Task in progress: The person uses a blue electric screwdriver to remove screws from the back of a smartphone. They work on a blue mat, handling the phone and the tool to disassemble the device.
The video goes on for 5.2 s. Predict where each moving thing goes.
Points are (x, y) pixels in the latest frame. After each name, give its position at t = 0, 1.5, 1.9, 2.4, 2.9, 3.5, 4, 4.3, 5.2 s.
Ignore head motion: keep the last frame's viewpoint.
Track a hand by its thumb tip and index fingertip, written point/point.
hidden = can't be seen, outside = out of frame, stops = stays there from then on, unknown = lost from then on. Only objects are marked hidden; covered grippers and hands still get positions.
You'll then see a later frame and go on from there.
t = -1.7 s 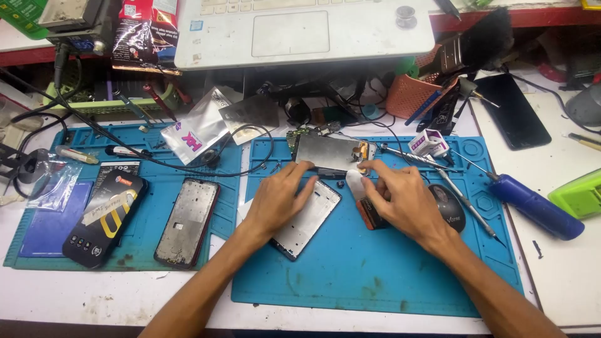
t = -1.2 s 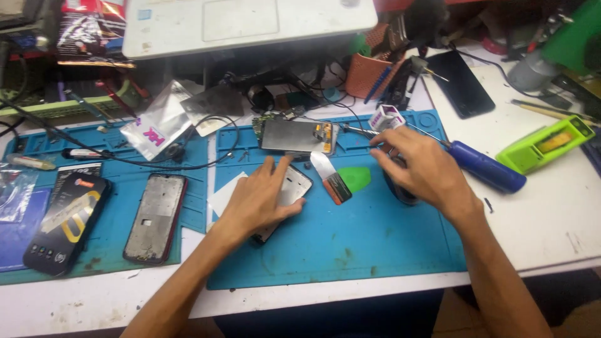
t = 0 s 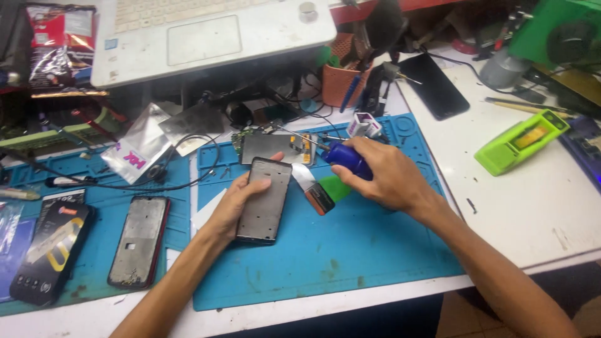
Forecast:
black phone frame with silver plate: (264, 201) (260, 171) (237, 165) (229, 162) (231, 165) (226, 164) (228, 167) stops
blue electric screwdriver: (350, 161) (302, 206) (315, 191) (321, 202) (312, 212) (316, 206) stops
left hand: (270, 180)/(282, 163) (270, 192)/(277, 177) (252, 182)/(257, 174) (237, 185)/(241, 161) (236, 180)/(254, 191) (204, 166)/(256, 180) stops
right hand: (334, 168)/(343, 149) (288, 222)/(280, 214) (303, 202)/(298, 195) (317, 222)/(305, 190) (304, 228)/(296, 199) (311, 220)/(301, 194) (312, 225)/(302, 195) (311, 226)/(303, 193) (312, 228)/(305, 198)

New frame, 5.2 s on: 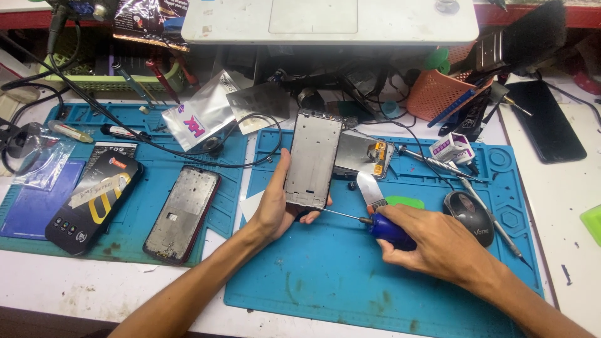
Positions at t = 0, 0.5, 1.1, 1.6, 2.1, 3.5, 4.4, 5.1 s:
black phone frame with silver plate: (313, 160) (318, 163) (321, 164) (317, 163) (319, 165) (289, 153) (288, 153) (321, 151)
left hand: (287, 151)/(333, 177) (293, 152)/(336, 175) (296, 154)/(339, 175) (291, 154)/(336, 176) (294, 153)/(338, 179) (318, 174)/(329, 167) (316, 175)/(325, 163) (323, 175)/(319, 146)
right hand: (379, 249)/(374, 212) (378, 251)/(370, 211) (369, 248)/(364, 211) (368, 249)/(363, 207) (369, 248)/(364, 209) (379, 234)/(386, 202) (380, 234)/(385, 203) (381, 231)/(380, 203)

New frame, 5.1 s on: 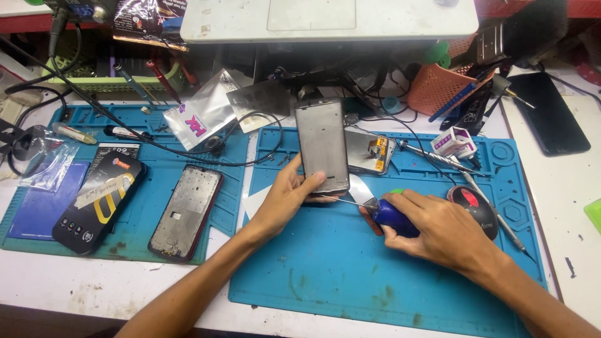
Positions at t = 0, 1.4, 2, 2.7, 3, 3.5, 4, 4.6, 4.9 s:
black phone frame with silver plate: (322, 148) (341, 161) (338, 162) (336, 160) (341, 165) (318, 148) (291, 155) stops
left hand: (325, 172)/(320, 144) (335, 184)/(338, 158) (333, 183)/(339, 161) (329, 183)/(335, 158) (334, 188)/(343, 166) (324, 179)/(327, 160) (315, 170)/(316, 157) stops
right hand: (383, 227)/(382, 200) (381, 236)/(379, 209) (384, 236)/(386, 210) (393, 241)/(391, 208) (389, 242)/(387, 208) (392, 225)/(393, 193) (390, 227)/(397, 193) (385, 233)/(391, 204) (379, 238)/(384, 210)

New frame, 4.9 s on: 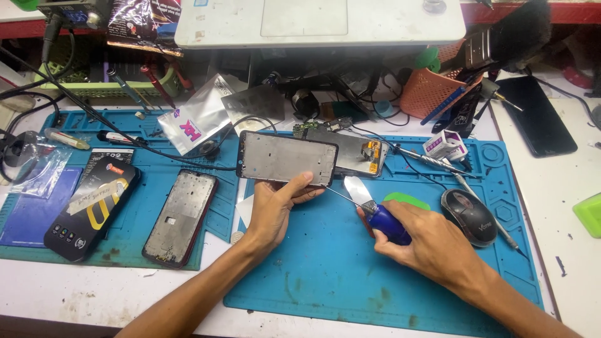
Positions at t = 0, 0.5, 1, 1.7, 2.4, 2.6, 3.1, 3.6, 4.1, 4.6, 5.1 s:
black phone frame with silver plate: (287, 159) (299, 164) (305, 166) (301, 163) (306, 157) (310, 155) (314, 186) (309, 194) (309, 193) (303, 191) (296, 186)
blue electric screwdriver: (390, 225) (385, 229) (382, 230) (384, 226) (390, 218) (396, 214) (397, 213) (394, 217) (393, 217) (395, 210) (392, 210)
left hand: (311, 176)/(309, 163) (312, 174)/(314, 160) (315, 175)/(319, 164) (307, 169)/(313, 156) (306, 172)/(312, 165) (261, 153)/(311, 143) (295, 162)/(307, 172) (301, 164)/(330, 163) (298, 162)/(327, 160) (299, 166)/(310, 166) (288, 158)/(305, 150)
right hand: (374, 240)/(379, 212) (368, 243)/(373, 216) (365, 242)/(369, 215) (367, 238)/(375, 207) (377, 229)/(385, 198) (381, 223)/(392, 190) (382, 222)/(393, 191) (378, 230)/(387, 195) (378, 233)/(386, 194) (377, 225)/(385, 190) (377, 222)/(384, 193)

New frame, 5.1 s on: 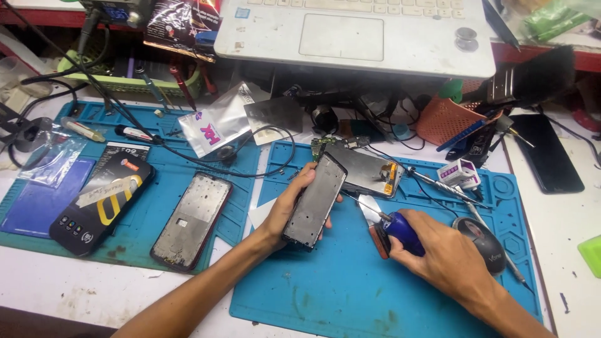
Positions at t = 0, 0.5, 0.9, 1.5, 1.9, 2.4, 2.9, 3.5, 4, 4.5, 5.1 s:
blue electric screwdriver: (405, 234) (409, 235) (409, 235) (406, 238) (406, 240) (406, 241) (406, 242) (405, 243) (402, 246) stops
left hand: (312, 173)/(326, 166) (320, 176)/(342, 171) (319, 175)/(340, 171) (320, 176)/(342, 171) (320, 176)/(343, 174) (319, 176)/(341, 176) (319, 177)/(342, 176) stops
right hand: (389, 245)/(398, 216) (392, 246)/(401, 218) (392, 248)/(399, 215) (393, 252)/(399, 221) (395, 253)/(398, 221) (396, 253)/(399, 223) (395, 254)/(398, 222) (393, 259)/(397, 222) (391, 263)/(396, 222) (392, 265)/(393, 229) (390, 267)/(392, 228)

